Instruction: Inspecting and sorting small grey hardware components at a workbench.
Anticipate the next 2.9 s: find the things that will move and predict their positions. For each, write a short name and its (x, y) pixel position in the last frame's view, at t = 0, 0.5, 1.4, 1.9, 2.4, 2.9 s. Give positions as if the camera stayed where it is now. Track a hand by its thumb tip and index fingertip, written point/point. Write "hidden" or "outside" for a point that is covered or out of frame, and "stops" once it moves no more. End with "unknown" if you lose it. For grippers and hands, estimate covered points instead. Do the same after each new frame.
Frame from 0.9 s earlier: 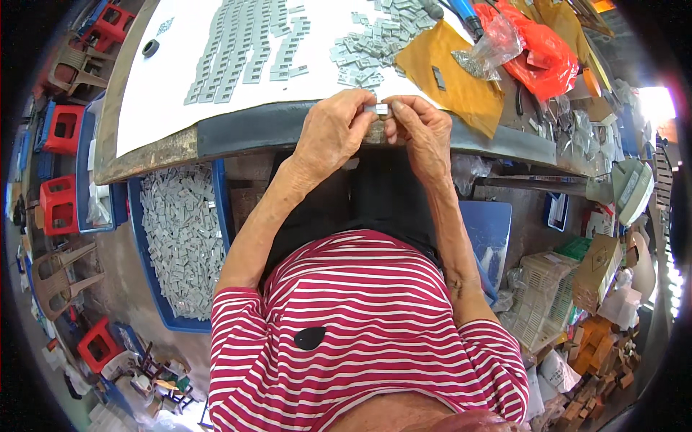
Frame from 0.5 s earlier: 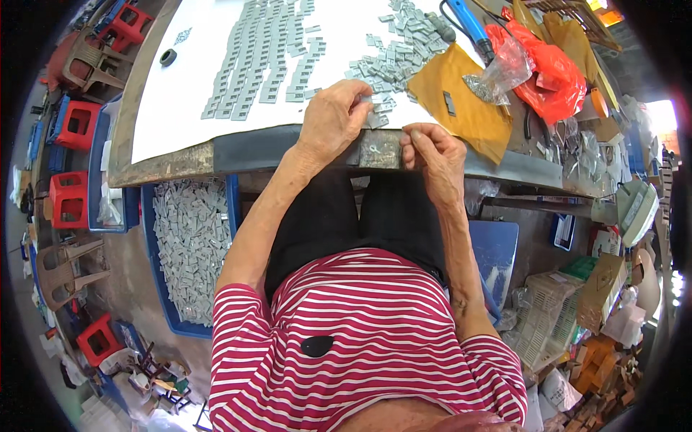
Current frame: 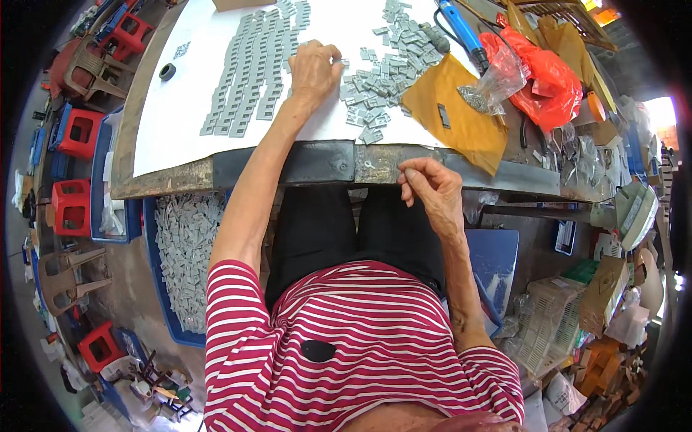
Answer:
small grey rectangular component: hidden hidden (365, 56) (362, 123) (358, 144) (363, 147)
left hand: (338, 65)/(336, 59) (334, 57)/(334, 49) (368, 61)/(362, 57) (363, 125)/(370, 114) (358, 149)/(363, 138) (362, 152)/(366, 144)
right hand: (410, 172)/(402, 168) (405, 184)/(397, 181) (460, 123)/(453, 121) (446, 103)/(447, 102) stops

